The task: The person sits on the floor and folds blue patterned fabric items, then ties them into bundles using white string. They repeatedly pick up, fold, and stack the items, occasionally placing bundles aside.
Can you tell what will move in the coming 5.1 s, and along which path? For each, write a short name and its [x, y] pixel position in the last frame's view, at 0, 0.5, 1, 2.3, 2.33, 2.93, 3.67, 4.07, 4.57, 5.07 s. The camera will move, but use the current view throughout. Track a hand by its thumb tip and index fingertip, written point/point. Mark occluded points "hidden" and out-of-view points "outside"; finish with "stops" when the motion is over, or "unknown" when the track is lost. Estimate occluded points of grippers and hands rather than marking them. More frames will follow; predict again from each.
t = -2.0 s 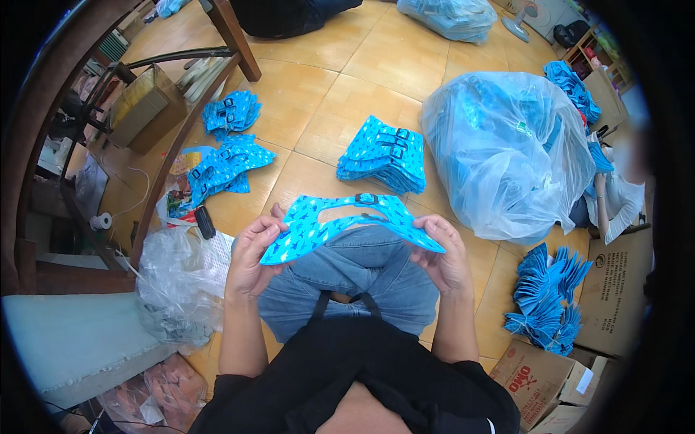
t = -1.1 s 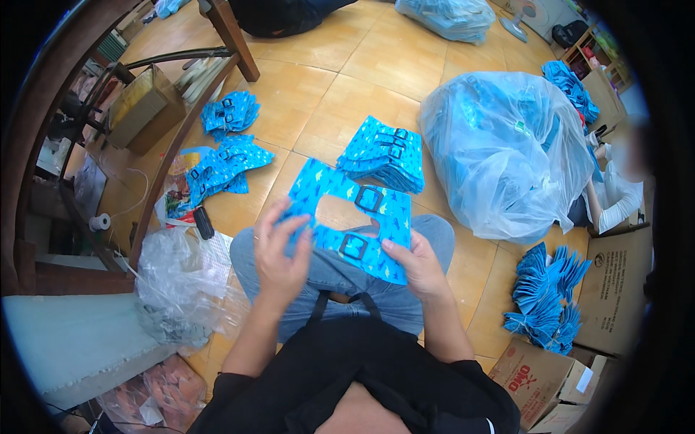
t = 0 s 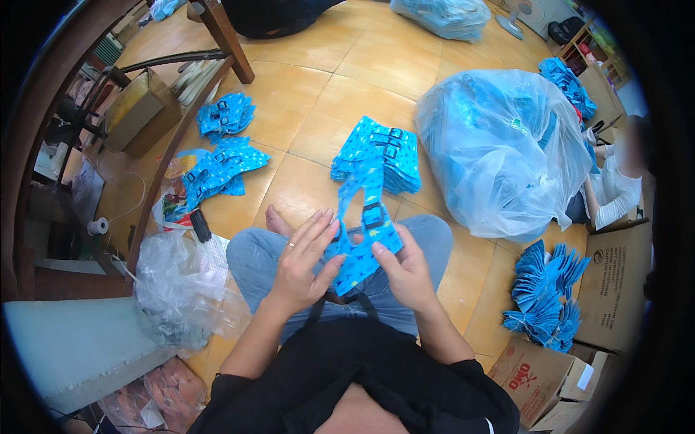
blue patterned fabric piece with buckles: [364, 228] [343, 275] [365, 235] [384, 159] [384, 160] hidden hidden hidden hidden hidden
stack of blue patterned fabric pieces: [382, 154] [382, 154] [382, 154] [382, 154] [382, 154] [382, 154] [382, 154] [382, 154] [365, 156] [372, 157]
white string: [127, 270] [127, 270] [127, 270] [127, 270] [127, 270] [127, 270] [127, 270] [127, 270] [141, 279] [132, 274]
left hand: [342, 252]/[340, 224] [328, 236]/[347, 230] [317, 235]/[321, 225] [350, 162]/[344, 157] [350, 164]/[345, 159] [456, 170]/[555, 301] outside [180, 250]/[171, 250] [162, 298]/[162, 296] [144, 277]/[139, 275]
right hand: [376, 246]/[369, 225] [355, 273]/[343, 258] [406, 224]/[402, 208] [417, 173]/[423, 167] [417, 174]/[423, 168] [417, 167]/[421, 159] [423, 159]/[426, 153] [421, 159]/[427, 153] [392, 163]/[396, 151] [384, 179]/[387, 159]

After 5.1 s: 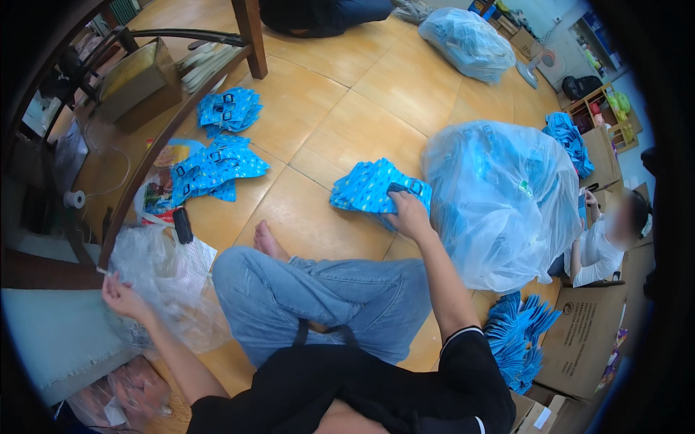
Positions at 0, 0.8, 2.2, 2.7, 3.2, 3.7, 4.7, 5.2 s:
stack of blue patterned fabric pieces: [378, 191] [378, 192] [343, 221] [340, 227] stops
white string: [106, 272] [316, 229] [274, 239] [274, 236] [274, 236] [274, 238] [269, 235] [301, 227]
left hand: [119, 277]/[113, 273] [355, 205]/[364, 205] [310, 201]/[320, 209] [319, 205]/[325, 210] [311, 201]/[331, 210] [316, 205]/[336, 213] [309, 211]/[314, 215] [304, 233]/[305, 228]
right hand: [385, 215]/[392, 196] [374, 199]/[390, 191] [366, 201]/[367, 215] [352, 217]/[347, 220] [355, 206]/[337, 218] [357, 203]/[335, 215] [355, 208]/[343, 217] [354, 208]/[345, 214]

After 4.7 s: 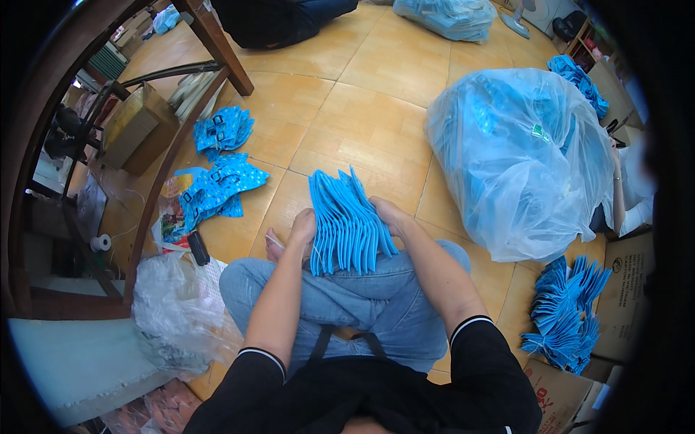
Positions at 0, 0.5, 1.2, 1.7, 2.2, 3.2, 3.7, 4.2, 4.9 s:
white string: [277, 242] [301, 226] [293, 227] [296, 206] [288, 202] [323, 210] [369, 196] [365, 193] [365, 189]
left hand: [317, 211]/[325, 214] [312, 234]/[312, 228] [302, 224]/[307, 229] [295, 203]/[302, 203] [285, 195]/[297, 194] [389, 196]/[386, 187] [364, 199]/[362, 196] [366, 201]/[364, 202] [360, 192]/[356, 193]
right hand: [364, 198]/[353, 210] [364, 199]/[357, 207] [363, 201]/[364, 200] [366, 198]/[371, 191] [387, 185]/[392, 179] [358, 208]/[357, 200] [379, 187]/[373, 190] [374, 186]/[375, 174] [374, 195]/[376, 195]

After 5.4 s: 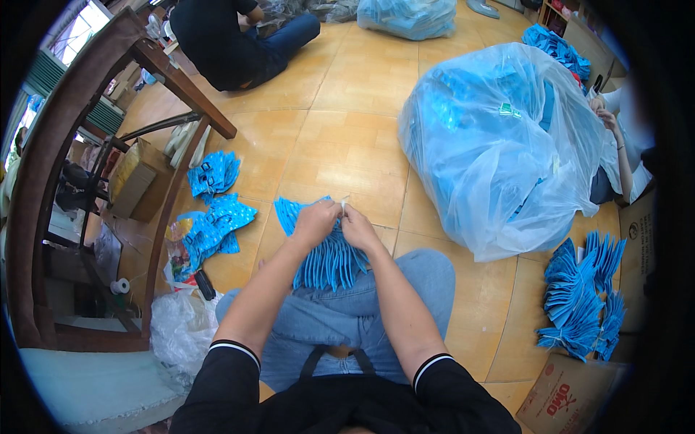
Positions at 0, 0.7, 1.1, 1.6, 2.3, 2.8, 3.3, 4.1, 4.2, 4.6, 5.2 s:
stack of blue patterned fabric pieces: [324, 247] [324, 247] [321, 247] [321, 245] [321, 244] [321, 244] [321, 244] [321, 244] [321, 244] [319, 242] [310, 252]
white string: [343, 205] [340, 211] [333, 210] [337, 215] [345, 207] [346, 210] [346, 212] [333, 210] [331, 210] [316, 224] [308, 234]
left hand: [334, 217]/[337, 212] [334, 214]/[331, 215] [334, 212]/[331, 215] [336, 216]/[333, 218] [333, 216]/[331, 217] [335, 217]/[332, 218] [335, 216]/[332, 217] [331, 212]/[330, 215] [329, 212]/[328, 216] [289, 227]/[286, 229] [289, 244]/[289, 248]
right hand: [342, 216]/[339, 211] [349, 207]/[343, 210] [340, 213]/[337, 214] [366, 209]/[367, 207] [396, 198]/[400, 195] [390, 211]/[398, 207] [384, 217]/[398, 217] [336, 211]/[333, 218] [335, 212]/[333, 219] [350, 215]/[352, 223] [333, 222]/[331, 229]

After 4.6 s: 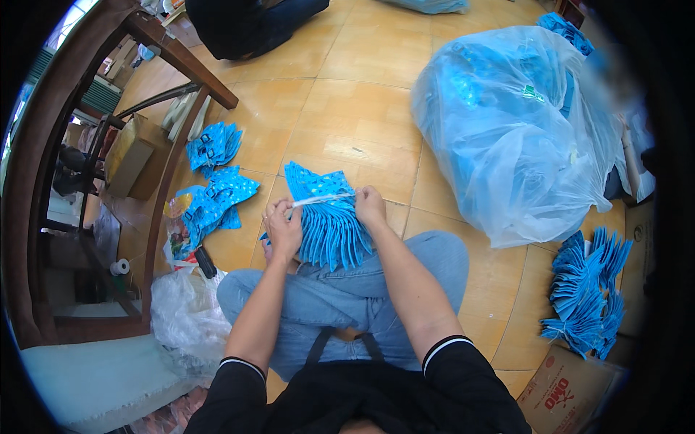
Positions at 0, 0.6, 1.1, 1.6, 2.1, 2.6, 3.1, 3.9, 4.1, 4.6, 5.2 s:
stack of blue patterned fabric pieces: [327, 218] [318, 229] [319, 226] [322, 226] [321, 226] [322, 223] [319, 226] [319, 362] [321, 364] [356, 343] [370, 331]
white string: [323, 199] [314, 209] [311, 211] [317, 208] [319, 211] [310, 212] [317, 216] [329, 336] [371, 338] [419, 335] [436, 334]
left hand: [295, 202]/[291, 204] [294, 220]/[294, 223] [288, 217]/[288, 220] [295, 213]/[296, 212] [286, 220]/[288, 219] [279, 202]/[289, 201] [269, 212]/[281, 214] [306, 329]/[317, 326] [349, 339]/[356, 330] [390, 333]/[392, 329] [398, 336]/[398, 330]
right hand: [359, 189]/[360, 197] [340, 196]/[339, 203] [341, 192]/[336, 200] [351, 197]/[338, 200] [363, 193]/[354, 194] [363, 188]/[354, 195] [379, 182]/[373, 187] [373, 333]/[367, 335] [348, 346]/[350, 345] [415, 334]/[407, 328] [459, 344]/[451, 338]

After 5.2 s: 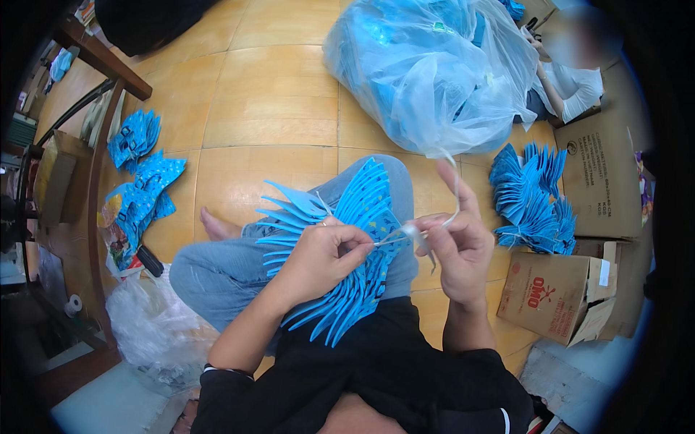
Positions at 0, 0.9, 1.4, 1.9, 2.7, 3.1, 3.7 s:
white string: [406, 231] [357, 231] [353, 225] [359, 250] [350, 239] [352, 246] [345, 234]
left hand: [367, 251]/[365, 246] [353, 237]/[359, 240] [351, 237]/[356, 245] [351, 248]/[353, 247] [343, 241]/[346, 238] [345, 245]/[345, 240] [306, 226]/[304, 223]
right hand: [434, 225]/[423, 223] [373, 255]/[377, 242] [373, 248]/[364, 234] [378, 276]/[388, 273] [362, 247]/[352, 233] [363, 246]/[362, 253] [384, 236]/[393, 251]

